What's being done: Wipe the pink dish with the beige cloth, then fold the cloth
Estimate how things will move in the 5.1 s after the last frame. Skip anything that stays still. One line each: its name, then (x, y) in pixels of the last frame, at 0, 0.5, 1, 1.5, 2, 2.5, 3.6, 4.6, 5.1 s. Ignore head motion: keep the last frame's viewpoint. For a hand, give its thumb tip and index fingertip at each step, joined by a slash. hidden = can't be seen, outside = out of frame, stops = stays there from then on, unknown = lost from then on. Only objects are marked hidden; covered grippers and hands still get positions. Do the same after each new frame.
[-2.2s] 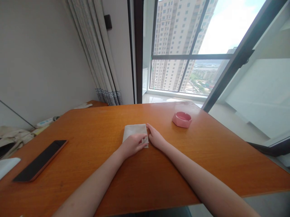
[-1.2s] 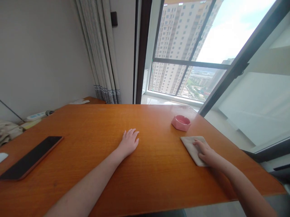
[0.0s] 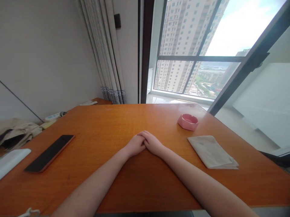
beige cloth: (211, 152) (211, 152) (211, 152) (211, 152) (211, 152) (206, 152) hidden (83, 154) (83, 154)
pink dish: (188, 122) (175, 120) (164, 118) (122, 118) (103, 122) (103, 123) (103, 123) (104, 121) (125, 121)
left hand: (145, 144)/(149, 142) (147, 142)/(149, 142) (144, 135)/(145, 125) (127, 128)/(123, 126) (112, 126)/(107, 125) (128, 126)/(126, 123) unknown

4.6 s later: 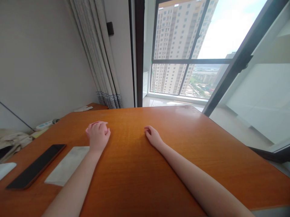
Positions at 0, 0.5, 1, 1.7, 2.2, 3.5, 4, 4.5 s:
beige cloth: (69, 165) (69, 165) (69, 165) (69, 165) (79, 166) (139, 134) stops
pink dish: (97, 128) (119, 127) (138, 134) (138, 135) (138, 135) (134, 131) (133, 129) (134, 128)
left hand: (110, 129)/(110, 125) (124, 134)/(120, 134) (142, 144)/(139, 142) (123, 138)/(123, 130) (76, 159)/(73, 151) (135, 133)/(132, 127) (135, 133)/(129, 125) (134, 133)/(129, 122)
right hand: (147, 132)/(144, 129) (147, 129)/(146, 128) (144, 130)/(141, 128) (145, 130)/(141, 129) (145, 129)/(141, 130) (138, 143)/(137, 142) (140, 137)/(138, 136) (141, 139)/(139, 137)

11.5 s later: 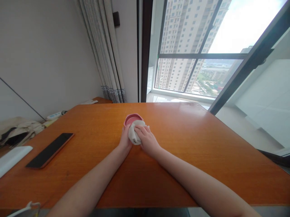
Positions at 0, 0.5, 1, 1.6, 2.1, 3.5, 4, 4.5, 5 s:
beige cloth: (135, 131) (141, 129) (143, 131) (141, 131) (142, 132) (143, 130) (146, 129) (149, 124) (148, 126)
right hand: (140, 137)/(134, 128) (142, 135)/(137, 129) (144, 134)/(140, 132) (143, 134)/(138, 131) (145, 132)/(141, 133) (145, 133)/(140, 131) (146, 131)/(144, 131) (145, 130)/(145, 120) (144, 128)/(141, 124)

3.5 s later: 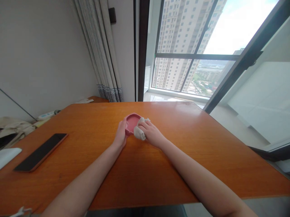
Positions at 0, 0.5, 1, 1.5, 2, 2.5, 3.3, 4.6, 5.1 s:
beige cloth: (140, 130) (142, 128) (145, 124) (145, 126) (149, 123) (149, 122) (153, 120) hidden (151, 120)
pink dish: hidden hidden hidden (131, 122) (137, 127) (138, 126) (141, 124) (140, 126) (140, 126)
right hand: (141, 133)/(137, 131) (143, 130)/(141, 131) (142, 130)/(141, 120) (140, 127)/(138, 124) (143, 124)/(141, 124) (145, 123)/(142, 123) (147, 122)/(144, 123) unknown

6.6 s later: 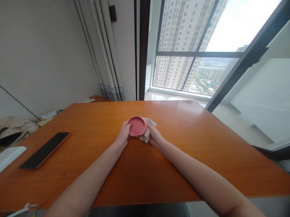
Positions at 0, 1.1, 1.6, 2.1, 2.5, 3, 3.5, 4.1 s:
beige cloth: (148, 129) (149, 126) (139, 146) (139, 146) (140, 142) (141, 150) (130, 137) (141, 126)
pink dish: (137, 127) (138, 127) (138, 124) (175, 117) (181, 117) stops
left hand: (132, 123)/(132, 122) (131, 120)/(131, 120) (132, 120)/(132, 119) (145, 134)/(143, 133) (150, 153)/(149, 139) (148, 141)/(149, 144) unknown
right hand: (145, 122)/(142, 122) (149, 119)/(143, 121) (150, 118)/(148, 116) (182, 112)/(180, 111) (189, 114)/(188, 113) (190, 117)/(187, 117) (137, 140)/(133, 130) (157, 130)/(153, 129)

